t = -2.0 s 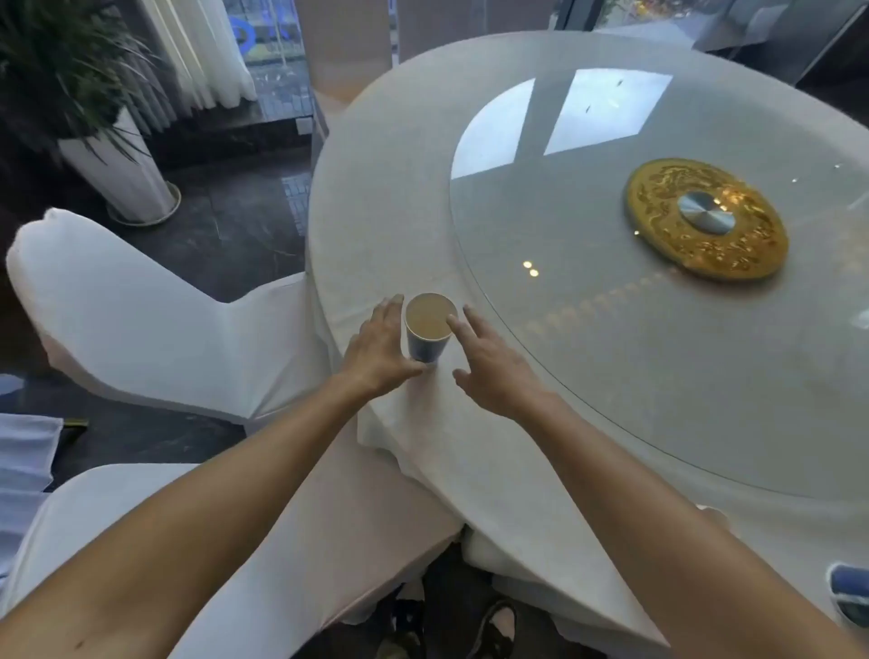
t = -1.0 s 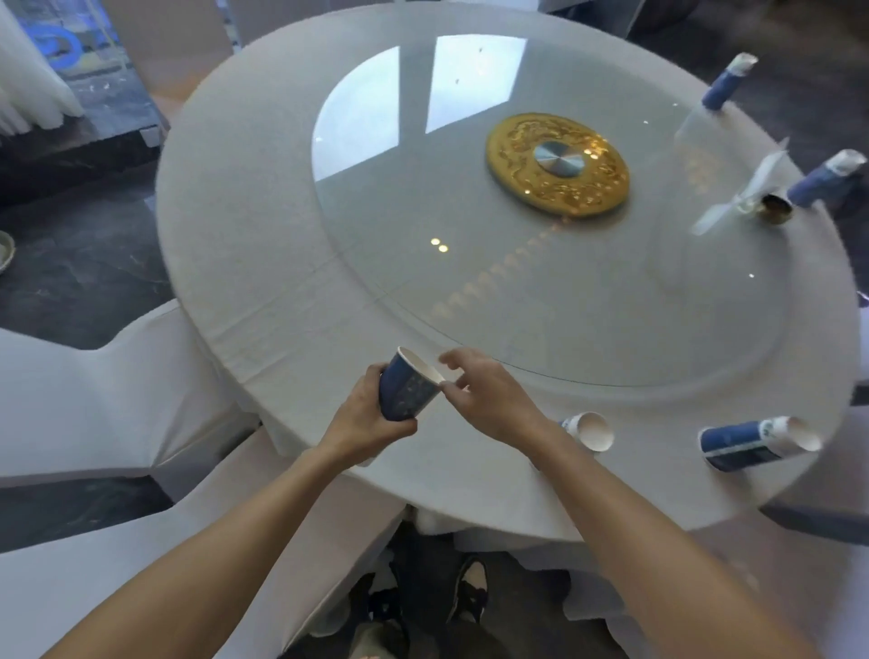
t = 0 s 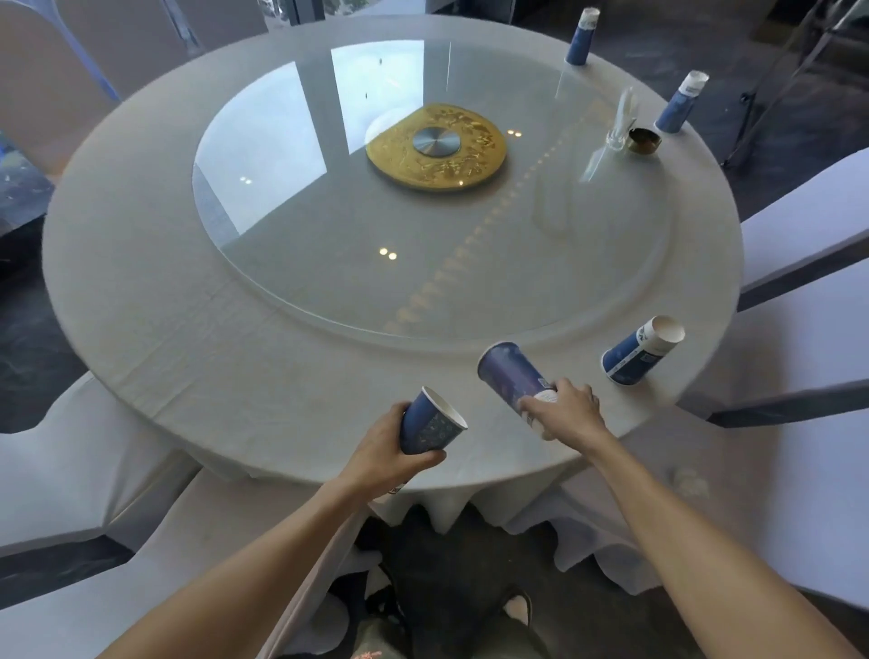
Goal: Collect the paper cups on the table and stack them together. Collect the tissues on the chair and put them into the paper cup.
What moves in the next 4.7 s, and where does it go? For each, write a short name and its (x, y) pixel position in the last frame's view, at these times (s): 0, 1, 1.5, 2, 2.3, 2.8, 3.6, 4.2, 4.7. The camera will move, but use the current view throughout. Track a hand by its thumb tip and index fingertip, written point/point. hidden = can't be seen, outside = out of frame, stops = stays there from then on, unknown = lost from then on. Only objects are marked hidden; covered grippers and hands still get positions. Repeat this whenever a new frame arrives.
blue paper cup: (429, 424) (583, 406) (570, 359) (584, 361) (628, 377) (759, 455) (781, 482) (697, 469) (679, 483)
blue paper cup: (517, 380) (614, 375) (591, 329) (603, 334) (656, 353) (802, 443) hidden hidden hidden
blue paper cup: (641, 351) (641, 351) (641, 351) (639, 351) (698, 323) (832, 408) (774, 463) hidden hidden
left hand: (442, 453)/(421, 410) (606, 431)/(573, 382) (588, 379)/(560, 340) (598, 381)/(571, 347) (649, 402)/(619, 361) (783, 490)/(747, 423) (829, 508)/(776, 454) (724, 491)/(683, 452) (699, 501)/(664, 464)
right hand: (520, 400)/(548, 395) (617, 376)/(605, 363) (637, 338)/(625, 296) (661, 346)/(666, 330) (707, 331)/(723, 337) (838, 443)/(840, 414) (808, 447)/(778, 431) (731, 468)/(732, 429) (707, 503)/(683, 486)

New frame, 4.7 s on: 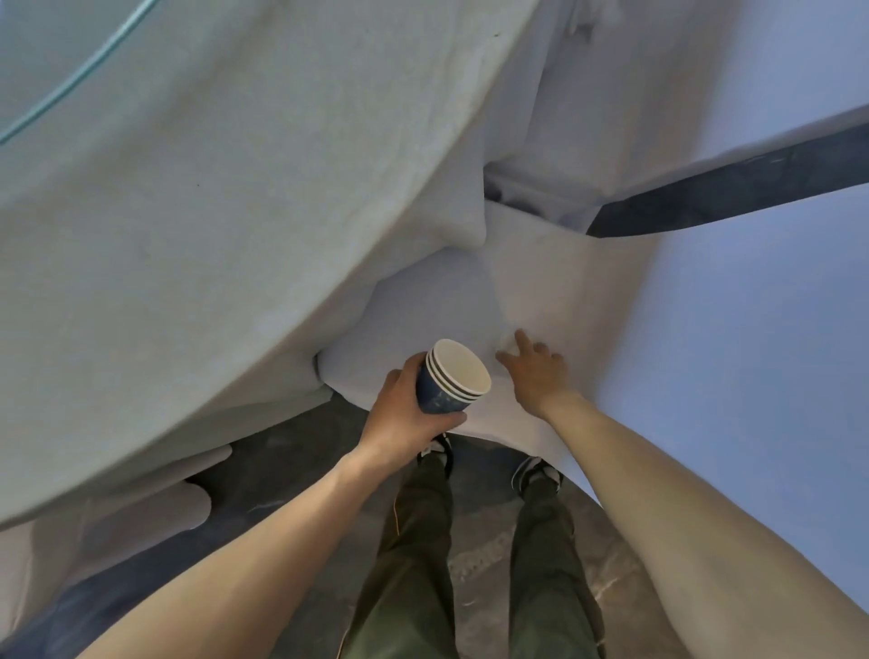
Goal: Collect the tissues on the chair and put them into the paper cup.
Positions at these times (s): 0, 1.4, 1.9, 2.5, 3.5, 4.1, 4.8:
blue paper cup: (444, 386) outside outside outside outside (674, 2) outside
crumpled white tissue: (595, 14) (595, 14) (595, 14) (595, 14) (595, 14) (627, 42) outside

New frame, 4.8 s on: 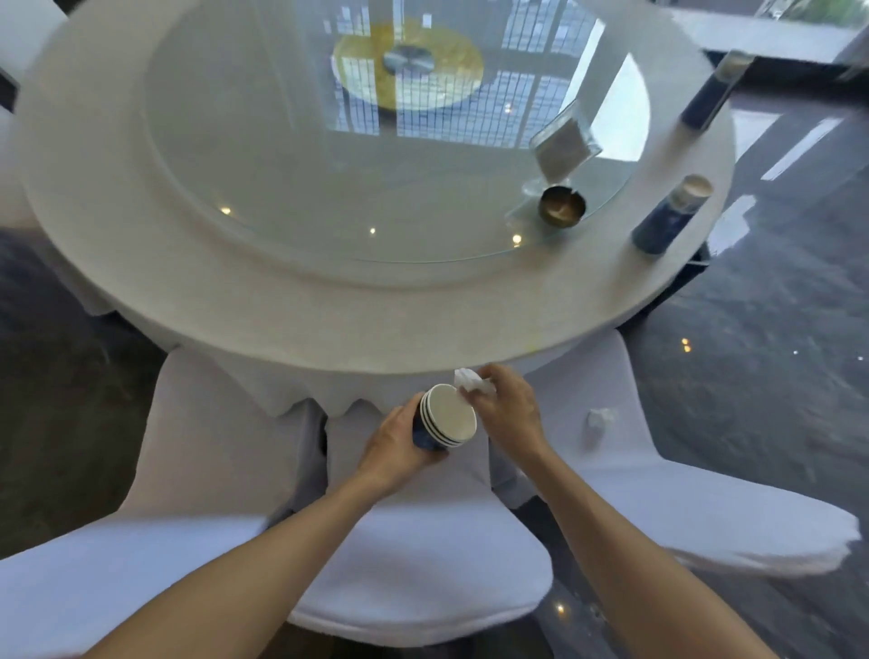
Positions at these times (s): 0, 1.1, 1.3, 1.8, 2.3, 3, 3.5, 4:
blue paper cup: (436, 423) (642, 450) (642, 407) (612, 382) (592, 408) (630, 404) (721, 371) (804, 386)
crumpled white tissue: (471, 380) (629, 404) (656, 408) (614, 383) (592, 409) (632, 406) hidden hidden
crumpled white tissue: (600, 420) (600, 420) (600, 420) (600, 420) (600, 420) (645, 392) (734, 341) (826, 369)
left hand: (456, 454)/(440, 396) (670, 487)/(642, 419) (669, 440)/(633, 384) (629, 409)/(598, 368) (605, 427)/(578, 395) (648, 427)/(619, 390) (747, 399)/(713, 353) (842, 415)/(804, 363)
right hand: (466, 382)/(472, 385) (686, 449)/(699, 469) (682, 393)/(661, 393) (655, 373)/(657, 338) (611, 424)/(597, 394) (648, 392)/(650, 392) (766, 333)/(740, 331) outside/(832, 382)

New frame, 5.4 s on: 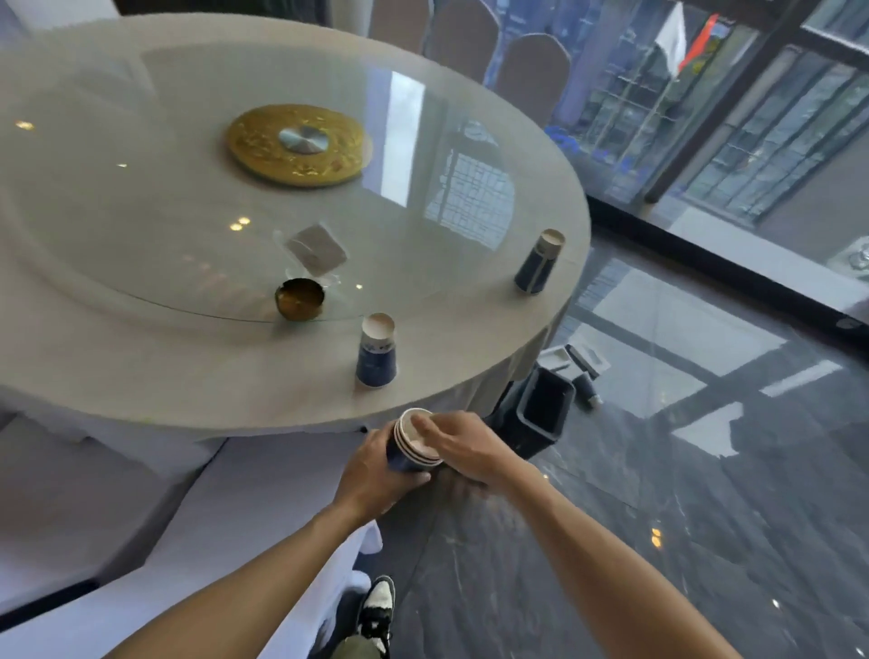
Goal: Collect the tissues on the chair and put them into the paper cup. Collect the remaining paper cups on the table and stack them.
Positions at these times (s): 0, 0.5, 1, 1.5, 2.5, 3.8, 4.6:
blue paper cup: (407, 448) (333, 420) (343, 394) (442, 291) (479, 270) (602, 261) (612, 310)
blue paper cup: (377, 349) (377, 349) (398, 346) (524, 325) (512, 275) (640, 256) hidden
blue paper cup: (539, 261) (539, 261) (539, 261) (539, 261) (539, 261) (641, 304) (644, 312)
crumpled white tissue: (420, 438) (335, 396) (354, 359) hidden hidden hidden (657, 283)
left hand: (429, 471)/(405, 426) (360, 421)/(321, 394) (388, 374)/(340, 359) (497, 268)/(443, 252) (532, 253)/(497, 232) (657, 244)/(629, 225) (676, 297)/(652, 272)
right hand: (411, 410)/(427, 445) (372, 346)/(346, 299) (430, 337)/(424, 318) (562, 318)/(553, 326) (556, 254)/(569, 239) (671, 303)/(659, 299) (683, 284)/(670, 290)

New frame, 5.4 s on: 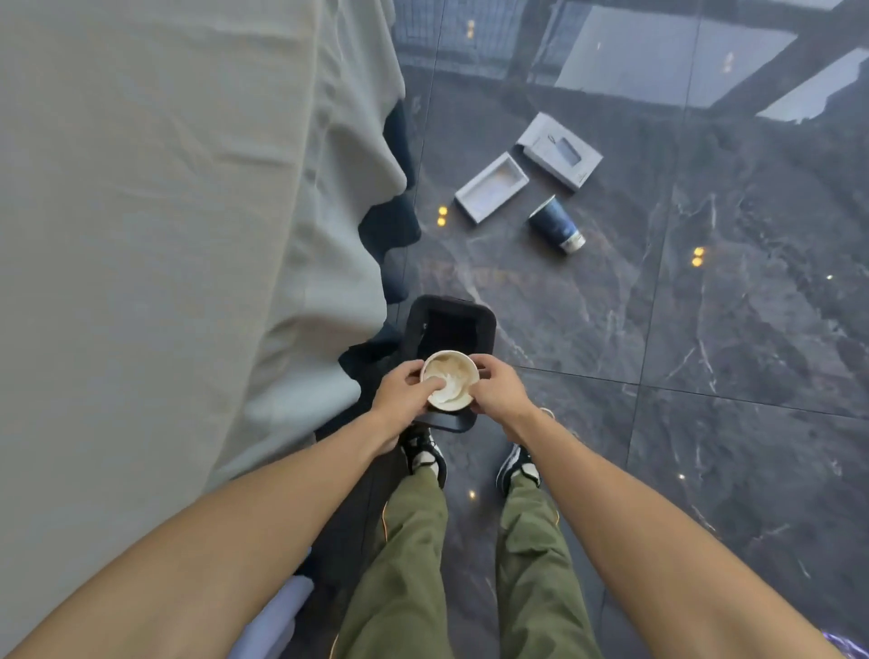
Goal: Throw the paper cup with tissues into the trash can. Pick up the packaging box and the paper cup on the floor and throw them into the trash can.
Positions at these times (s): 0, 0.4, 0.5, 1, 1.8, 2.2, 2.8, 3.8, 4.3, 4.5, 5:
blue paper cup: (448, 380) (436, 395) (438, 377) (451, 333) stops
white packaging box: (561, 151) (561, 151) (561, 151) (561, 151) (561, 151) (561, 151) (561, 151) (563, 150) (570, 107) (549, 126) (532, 132)
white box tray: (492, 187) (492, 187) (492, 187) (492, 187) (492, 187) (492, 187) (492, 187) (495, 207) (518, 162) (510, 156) (497, 154)
left hand: (444, 387)/(432, 370) (440, 396)/(433, 384) (438, 395)/(424, 376) (487, 346)/(461, 304) outside/(787, 79) outside (627, 65)/(570, 48) (498, 174)/(490, 175) (522, 131)/(513, 143) (527, 112)/(517, 135) (528, 125)/(516, 131)
right hand: (471, 392)/(462, 370) (455, 403)/(453, 392) (455, 407)/(454, 393) (537, 359)/(534, 330) outside outside (678, 56)/(692, 6) (563, 172)/(584, 150) (579, 107)/(584, 121) (561, 127)/(568, 133) (563, 133)/(555, 144)

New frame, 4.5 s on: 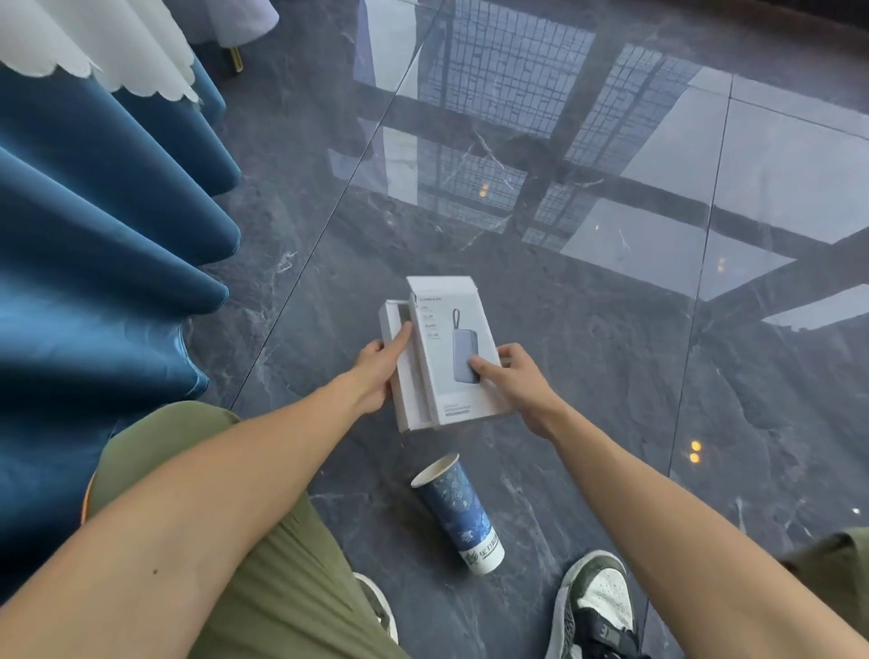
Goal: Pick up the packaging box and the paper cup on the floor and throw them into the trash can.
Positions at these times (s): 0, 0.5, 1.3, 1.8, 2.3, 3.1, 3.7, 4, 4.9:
blue paper cup: (459, 514) (459, 514) (497, 469) hidden hidden hidden hidden hidden hidden
white packaging box: (455, 349) (428, 351) (445, 339) hidden hidden hidden hidden hidden hidden
white box tray: (402, 370) (378, 364) (387, 352) (146, 554) hidden hidden hidden hidden hidden
left hand: (416, 321)/(410, 345) (415, 343)/(403, 342) (434, 334)/(398, 328) unknown
right hand: (472, 359)/(488, 365) (477, 367)/(466, 376) (479, 447)/(520, 433) unknown

